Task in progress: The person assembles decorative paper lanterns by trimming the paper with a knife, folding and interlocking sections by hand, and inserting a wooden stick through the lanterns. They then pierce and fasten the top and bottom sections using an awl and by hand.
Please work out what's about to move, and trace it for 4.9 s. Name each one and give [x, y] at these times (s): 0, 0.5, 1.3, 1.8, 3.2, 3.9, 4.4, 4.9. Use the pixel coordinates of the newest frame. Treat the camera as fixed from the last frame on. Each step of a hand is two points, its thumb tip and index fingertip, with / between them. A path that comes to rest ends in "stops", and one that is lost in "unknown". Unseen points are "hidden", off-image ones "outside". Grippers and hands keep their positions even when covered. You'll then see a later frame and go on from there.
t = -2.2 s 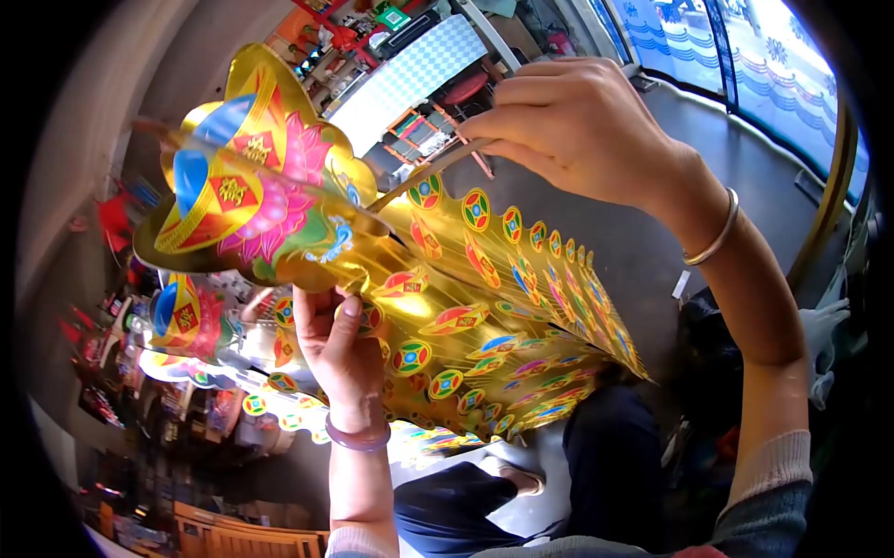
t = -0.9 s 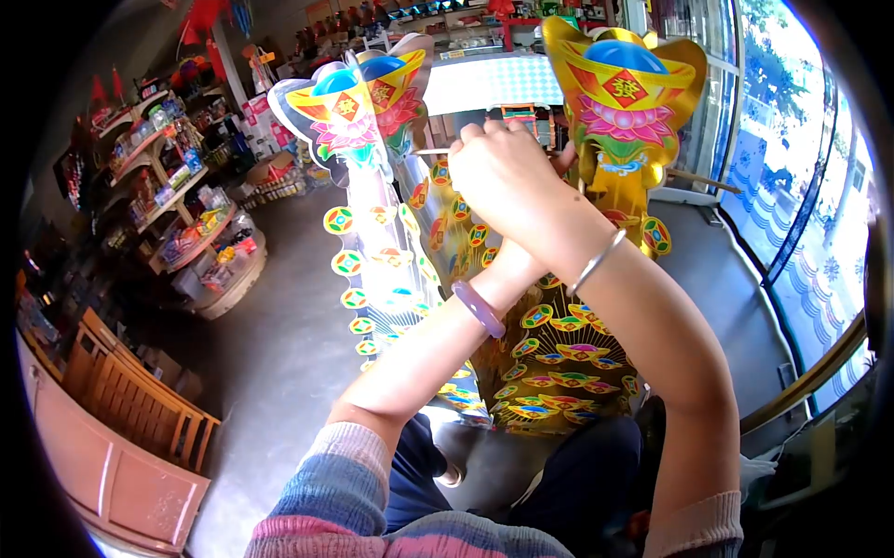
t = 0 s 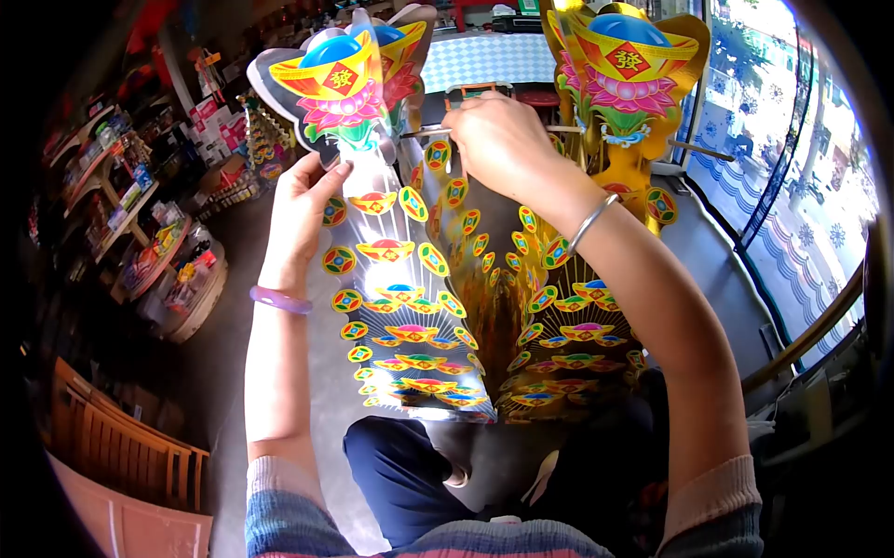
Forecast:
thin wooden stick: [562, 128] [537, 136] [542, 133] [527, 130] [532, 129] [526, 129] [516, 129] [524, 125]
left hand: [348, 166]/[350, 161] [331, 181]/[338, 172] [347, 180]/[347, 191] [347, 179]/[355, 181] [339, 182]/[341, 167] [333, 187]/[338, 168] [335, 187]/[349, 170] [344, 197]/[352, 177]
right hand: [470, 139]/[467, 135] [454, 155]/[452, 154] [425, 156]/[428, 157] [426, 142]/[431, 143] [422, 139]/[406, 120] [422, 136]/[398, 115] [402, 147]/[388, 134] [446, 151]/[441, 152]

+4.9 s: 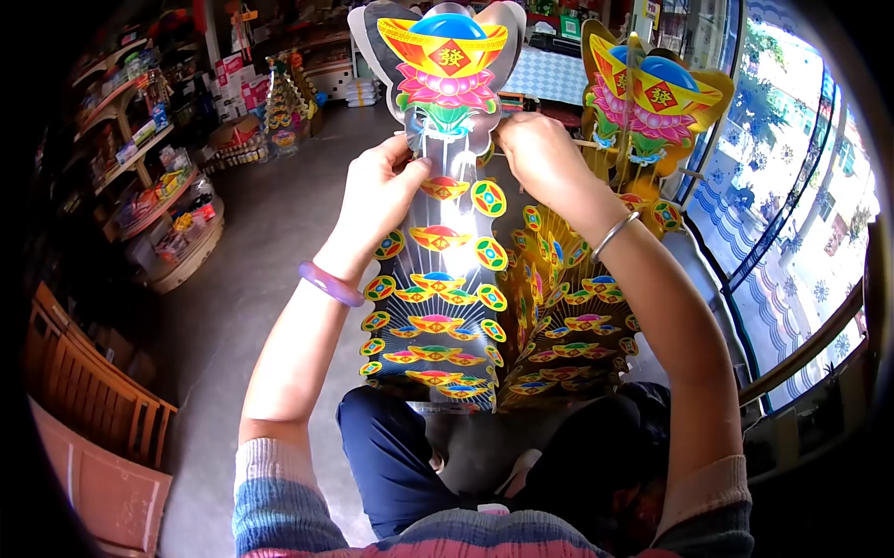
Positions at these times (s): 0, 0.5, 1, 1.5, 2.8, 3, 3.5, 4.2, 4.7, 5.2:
gold foil paper lantern: [580, 258] [580, 258] [581, 240] [590, 244] stops
thin wooden stick: [584, 142] [566, 138] [526, 139] [536, 137] [540, 135] [539, 135] [534, 133] [542, 135] [533, 135] [528, 133]
left hand: [423, 164]/[429, 149] [417, 152]/[420, 154] [378, 158]/[366, 130] [616, 184]/[586, 148] [537, 189]/[491, 130] [565, 191]/[531, 128] [634, 207]/[605, 147] [618, 192]/[612, 146] [615, 161]/[606, 150] [609, 162]/[605, 152]
right hand: [514, 148]/[508, 148] [503, 159]/[492, 145] [641, 163]/[635, 153] [648, 165]/[640, 158] [664, 150]/[654, 158] [659, 151]/[650, 157] [655, 151]/[643, 154] [658, 172]/[655, 178] [652, 174]/[659, 173] [651, 174]/[660, 168]

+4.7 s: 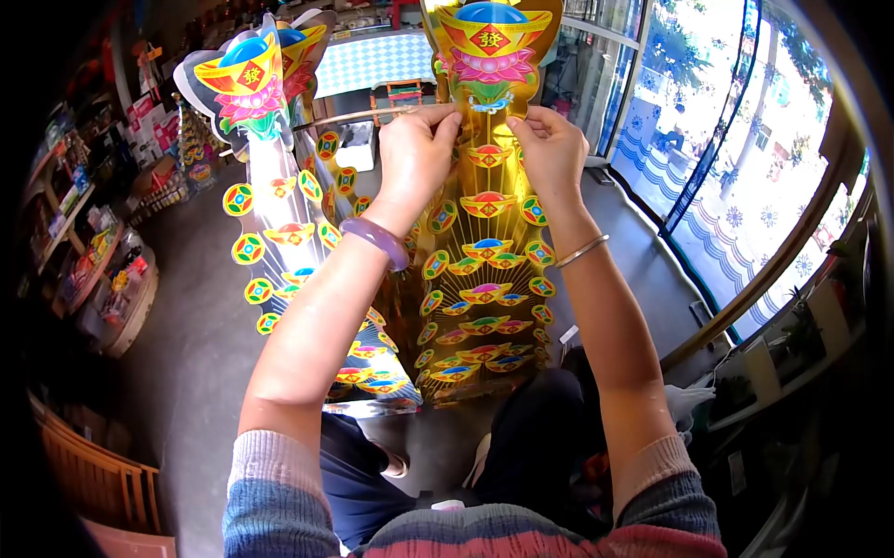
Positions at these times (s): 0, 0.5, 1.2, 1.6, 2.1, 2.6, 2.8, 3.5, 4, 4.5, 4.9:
gold foil paper lantern: [486, 212] [492, 215] [391, 182] stops
silver foil paper lantern: [289, 234] [289, 234] [289, 234] [289, 234] [289, 234] [289, 234] [289, 234] [303, 232] stops
thin wooden stick: [366, 114] [367, 114] [385, 108] stops
wooden-handled awl: hidden hidden hidden hidden hidden hidden hidden [495, 203] [261, 151] stops
left hand: [457, 115]/[449, 107] [453, 118]/[450, 109] [371, 365]/[367, 329] [471, 472]/[471, 435] [414, 446]/[418, 432] [412, 434]/[414, 419] [375, 423]/[376, 406] [249, 163]/[229, 149] [249, 144]/[241, 139] stops
right hand: [512, 119]/[524, 116] [512, 120]/[523, 111] [493, 306]/[479, 306] [494, 401]/[443, 392] [655, 430]/[647, 422] [541, 499]/[543, 493] [542, 495]/[546, 494] [511, 267]/[497, 208] [286, 187]/[265, 155] stops

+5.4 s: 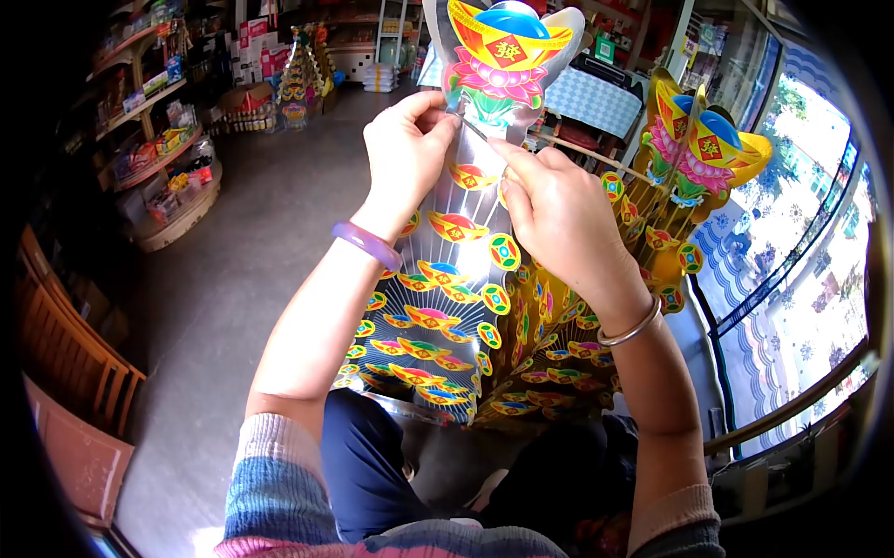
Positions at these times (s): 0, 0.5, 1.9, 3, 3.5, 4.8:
wooden-handled awl: [494, 144] [494, 141] [492, 138] [563, 101] [560, 93] [554, 93]
left hand: [451, 120]/[444, 102] [450, 119]/[443, 100] [450, 118]/[443, 100] [467, 66]/[457, 69] [466, 60]/[460, 66] [472, 56]/[459, 53]
right hand: [511, 183]/[501, 150] [515, 175]/[503, 144] [510, 169]/[502, 145] [532, 120]/[561, 103] [527, 107]/[551, 91] [524, 107]/[549, 91]

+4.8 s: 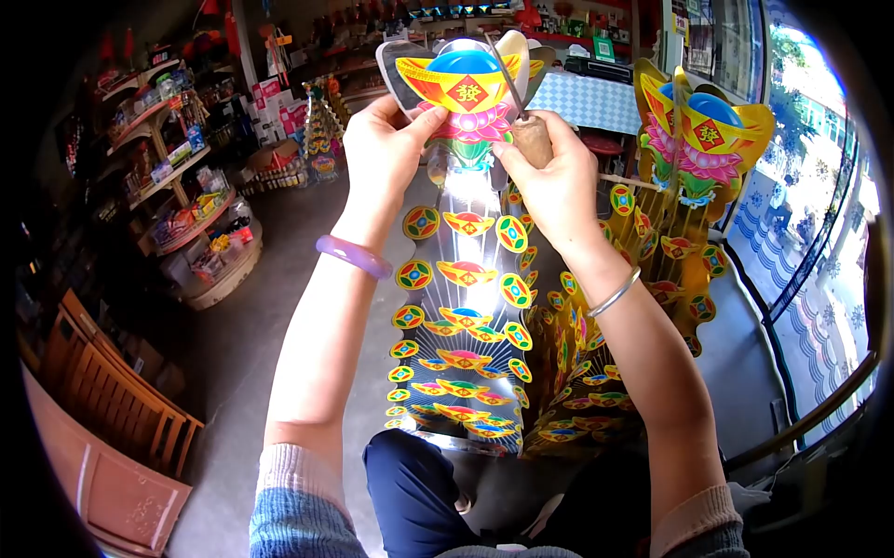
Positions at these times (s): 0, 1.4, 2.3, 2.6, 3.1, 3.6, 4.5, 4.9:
gold foil paper lantern: [640, 254] [640, 254] [640, 254] [640, 254] [640, 254] [652, 297] stops
wooden-handled awl: [525, 123] [527, 123] [523, 123] [554, 137] [670, 222] [678, 244] stops
left hand: [438, 106]/[428, 105] [410, 89]/[406, 99] [415, 88]/[413, 91] [415, 91]/[412, 94] [645, 262]/[631, 201] [661, 271]/[652, 245] [666, 274]/[664, 239] [666, 268]/[666, 234]
right hand: [498, 146]/[521, 122] [504, 146]/[523, 126] [500, 148]/[523, 121] [516, 163]/[538, 142] [658, 226]/[634, 222] [716, 214]/[722, 206] stops

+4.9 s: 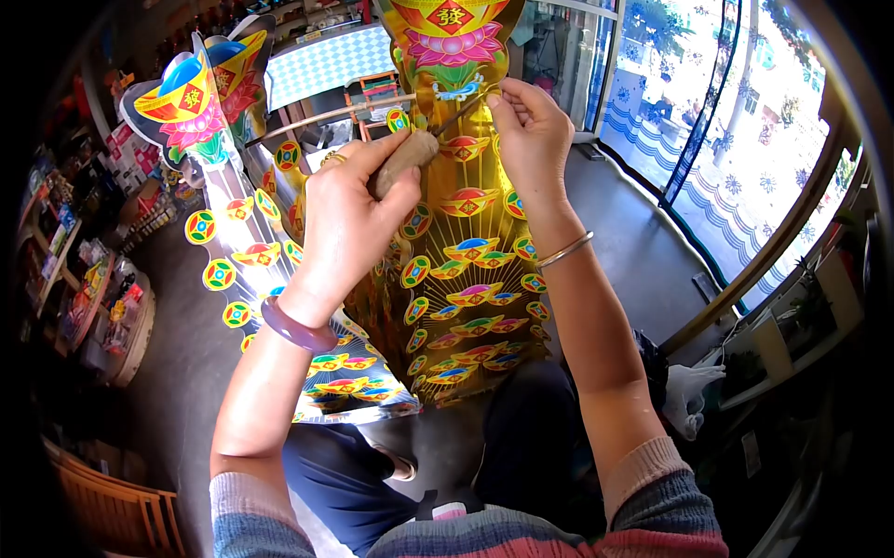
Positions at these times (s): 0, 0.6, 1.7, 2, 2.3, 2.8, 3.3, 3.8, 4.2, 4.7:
gold foil paper lantern: [465, 212] [466, 209] [466, 209] [465, 209] [464, 210] [444, 362] stops
silver foil paper lantern: [258, 254] [258, 254] [258, 254] [258, 254] [258, 254] [258, 254] [258, 254] [320, 372] [301, 374] [303, 366]
wooden-handled awl: [426, 139] [429, 134] [420, 130] [445, 117] [412, 162] [406, 368] [438, 384] [440, 419] [422, 428] [408, 423]
left hand: [410, 172]/[403, 136] [410, 164]/[412, 117] [407, 157]/[405, 121] [435, 150]/[435, 108] [394, 205]/[387, 156] [407, 402]/[391, 382] [413, 428]/[389, 418] [399, 402]/[397, 400] [375, 411]/[373, 409] [378, 411]/[373, 408]
right hand: [493, 99]/[500, 86] [490, 97]/[497, 84] [488, 96]/[493, 87] [486, 94]/[492, 85] [486, 96]/[493, 86] [398, 388]/[393, 362] [434, 401]/[434, 379] [444, 432]/[440, 410] [426, 440]/[421, 423] [414, 434]/[408, 422]

